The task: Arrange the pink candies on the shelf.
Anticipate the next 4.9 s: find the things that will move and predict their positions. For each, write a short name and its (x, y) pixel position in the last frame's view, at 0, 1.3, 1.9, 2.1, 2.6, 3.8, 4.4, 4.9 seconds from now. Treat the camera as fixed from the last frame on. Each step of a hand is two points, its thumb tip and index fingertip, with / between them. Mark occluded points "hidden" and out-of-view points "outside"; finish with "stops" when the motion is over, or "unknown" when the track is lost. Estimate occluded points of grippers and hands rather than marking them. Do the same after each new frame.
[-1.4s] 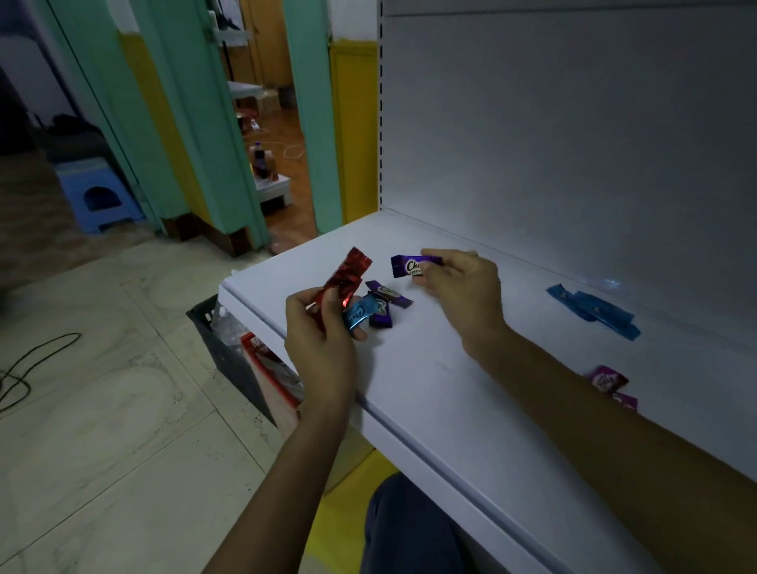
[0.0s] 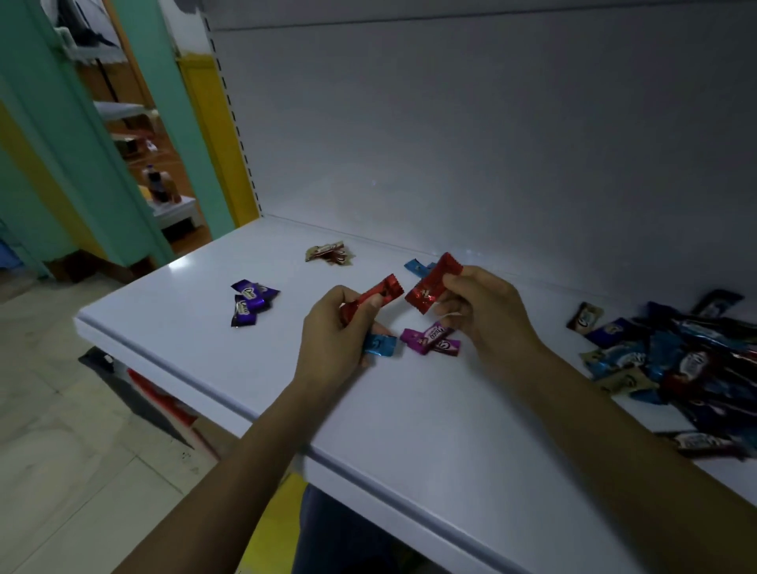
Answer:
red candy: (433, 283) (346, 294) (353, 299) stops
red candy: (373, 297) (292, 287) (346, 286) (348, 294) stops
blue candy: (377, 344) (312, 322) (310, 295) (305, 293) (420, 261) (452, 273) stops
left hand: (374, 292)/(368, 308) (290, 281)/(288, 298) (291, 289)/(291, 275) (300, 294)/(285, 266) (342, 308)/(333, 281) outside outside outside
right hand: (441, 280)/(438, 282) (345, 289)/(346, 283) (352, 270)/(356, 273) (352, 273)/(363, 272) (431, 253)/(434, 254) outside outside outside

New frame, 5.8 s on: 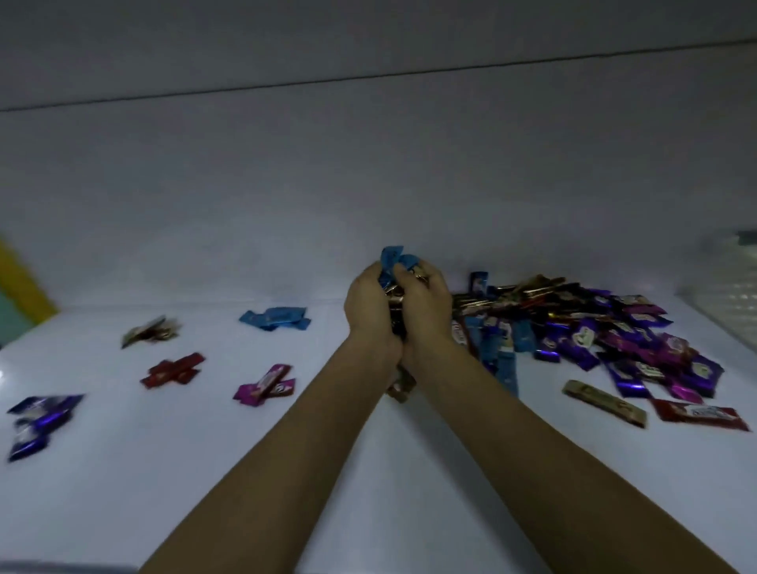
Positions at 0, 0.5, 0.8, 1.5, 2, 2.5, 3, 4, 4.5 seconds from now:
handful of mixed candies: (397, 296) (215, 319) (205, 345) (198, 359) (196, 363) (196, 361) (197, 372) (100, 401) (92, 403)
blue candy: (392, 260) (212, 281) (205, 286) (273, 317) (249, 330) hidden hidden hidden hidden
blue candy: hidden hidden (209, 322) (208, 313) (245, 288) (259, 320) hidden hidden hidden
gold candy: hidden hidden hidden hidden (197, 337) (200, 332) (200, 338) (121, 333) (96, 332)
left hand: (388, 265)/(405, 267) (233, 315)/(219, 297) (212, 328)/(203, 308) (207, 338)/(203, 322) (206, 342)/(200, 325) (202, 338)/(198, 325) (215, 350)/(199, 330) (111, 375)/(91, 361) (111, 377)/(88, 363)
right hand: (388, 270)/(394, 259) (222, 288)/(212, 303) (197, 296)/(201, 300) (284, 309)/(287, 312) (248, 282)/(244, 286) (261, 299)/(270, 308) (217, 322)/(218, 328) (138, 334)/(138, 333) (94, 352)/(104, 363)

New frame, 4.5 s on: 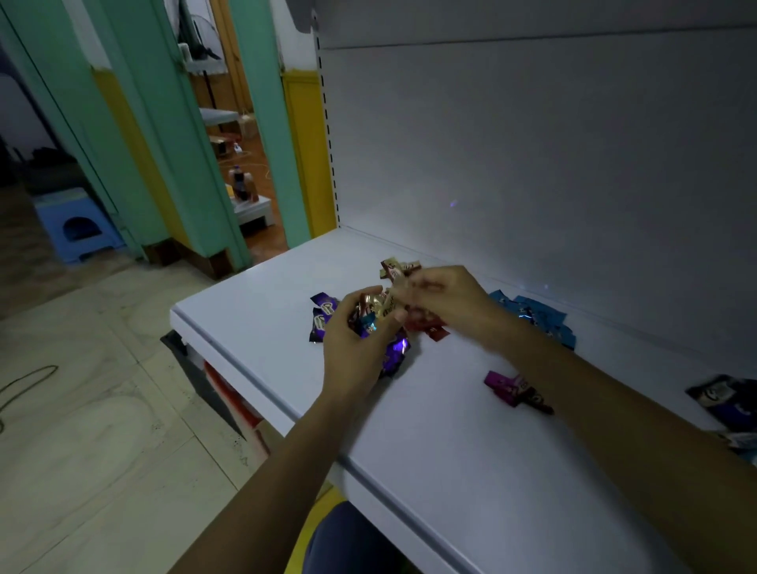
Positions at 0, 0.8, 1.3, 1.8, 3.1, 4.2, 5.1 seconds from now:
gold candy: (397, 288) (404, 270) (401, 271) hidden hidden hidden hidden
gold candy: hidden (394, 304) (393, 310) (403, 293) (426, 259) (395, 270) hidden
gold and brown candy: hidden hidden hidden hidden (381, 305) (384, 304) (397, 268)
left hand: (400, 313)/(385, 292) (400, 313)/(385, 287) (413, 327)/(386, 280) (406, 318)/(386, 287) (397, 311)/(386, 289) (393, 314)/(383, 295) (384, 305)/(371, 286)
right hand: (394, 285)/(394, 296) (421, 272)/(429, 279) (402, 310)/(397, 298) (406, 280)/(405, 278) (436, 261)/(435, 259) (398, 286)/(394, 288) (406, 269)/(403, 272)

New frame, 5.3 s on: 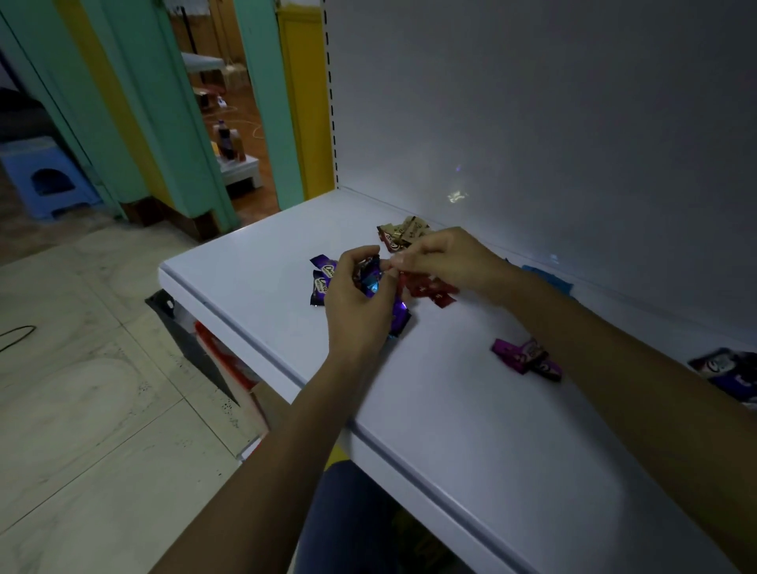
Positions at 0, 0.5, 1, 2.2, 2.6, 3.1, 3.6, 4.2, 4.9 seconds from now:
handful of mixed candies: (381, 292) (385, 296) (404, 309) (414, 324) (414, 334) (330, 303) (302, 305) (401, 297) (429, 294)
red candy: (396, 267) (435, 289) hidden hidden hidden hidden (435, 289) stops
blue candy: (371, 282) (378, 286) (403, 294) (546, 291) (534, 292) (520, 293) stops
purple candy: hidden hidden hidden (435, 280) (443, 280) (405, 275) (328, 267) (351, 267) (351, 267)
purple candy: hidden hidden hidden hidden hidden (341, 319) (320, 314) (410, 276) (511, 274)
left hand: (392, 269)/(381, 247) (397, 270)/(389, 253) (428, 292)/(398, 237) (441, 288)/(449, 283) (441, 300)/(447, 267) (322, 252)/(335, 256) (276, 258)/(283, 260) (389, 259)/(411, 261) (437, 298)/(442, 275)
right hand: (395, 256)/(397, 269) (428, 305)/(436, 301) (419, 281)/(426, 265) (534, 290)/(549, 304) (456, 274)/(456, 274) (406, 260)/(410, 254) (330, 255)/(337, 248) (403, 279)/(392, 262) (540, 282)/(526, 271)

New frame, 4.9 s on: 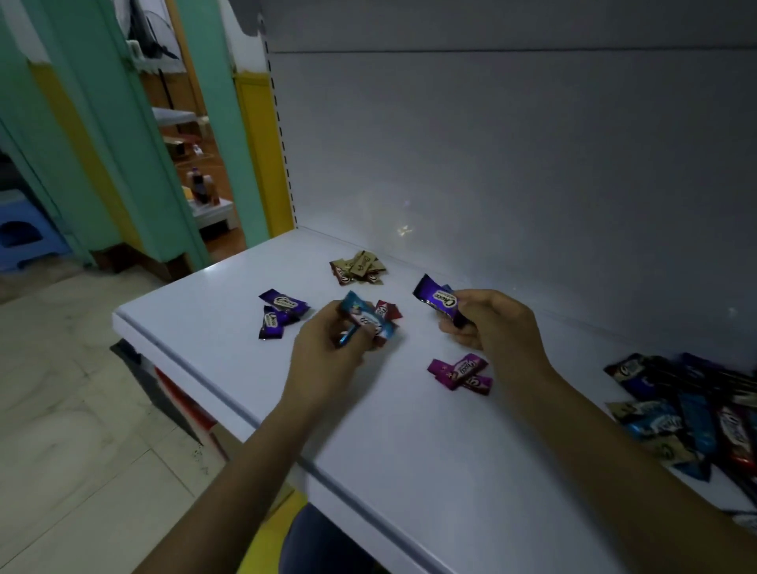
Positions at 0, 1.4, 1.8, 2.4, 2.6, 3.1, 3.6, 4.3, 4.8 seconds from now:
purple candy: (440, 299) (280, 305) stops
blue candy: (368, 316) (319, 296) (484, 293) (480, 298) (479, 300) (477, 305) hidden hidden hidden
blue candy: (347, 335) (314, 330) (404, 331) (407, 323) (449, 305) (484, 313) hidden hidden hidden
handful of mostly blue and red candies: hidden hidden hidden hidden hidden hidden (662, 416) outside outside
left hand: (369, 325)/(371, 304) (329, 327)/(322, 294) (407, 327)/(421, 313) (408, 329)/(409, 314) (415, 332)/(408, 307) (446, 355)/(436, 326) (695, 464)/(653, 360) outside outside
right hand: (463, 304)/(449, 296) (330, 301)/(318, 302) (485, 293)/(483, 292) (420, 316)/(420, 318) (460, 311)/(461, 311) (491, 308)/(515, 298) (704, 379)/(703, 368) outside outside

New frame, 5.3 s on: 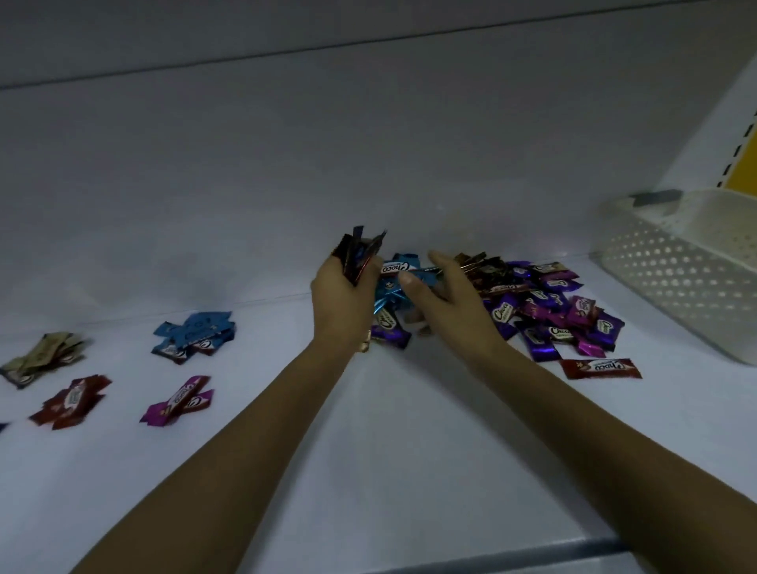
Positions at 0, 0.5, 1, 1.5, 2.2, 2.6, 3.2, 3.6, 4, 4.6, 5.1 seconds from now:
handful of mostly blue and red candies: (373, 282) (311, 284) (267, 319) (212, 343) (39, 431) (43, 434) (36, 439) (29, 440) (20, 442) stops
dark purple candy: (392, 335) (392, 335) (352, 349) (401, 324) stops
blue candy: hidden (327, 257) (285, 290) (235, 306) (195, 327) hidden hidden hidden hidden hidden hidden
blue candy: hidden hidden hidden hidden (76, 391) (87, 394) (186, 323) hidden hidden hidden hidden
blue candy: hidden hidden hidden hidden hidden hidden (67, 402) (65, 404) (67, 389) (179, 332) (142, 335)
blue candy: hidden hidden hidden hidden hidden hidden (91, 421) (85, 422) (69, 428) (82, 406) (59, 416)
left hand: (378, 256)/(366, 247) (324, 267)/(317, 262) (273, 299)/(266, 301) (222, 319)/(216, 313) (38, 401)/(33, 393) (45, 405)/(42, 396) (37, 406)/(30, 396) (36, 407)/(30, 395) (43, 408)/(30, 391) (34, 407)/(16, 395) (30, 410)/(18, 395)
right hand: (404, 270)/(419, 252) (341, 254)/(328, 242) (328, 357)/(326, 326) (234, 308)/(240, 312) (204, 319)/(215, 315) (76, 352)/(79, 328) (211, 322)/(205, 319) (35, 385)/(58, 379) (65, 398)/(59, 387) (188, 341)/(194, 315) (67, 411)/(70, 387)

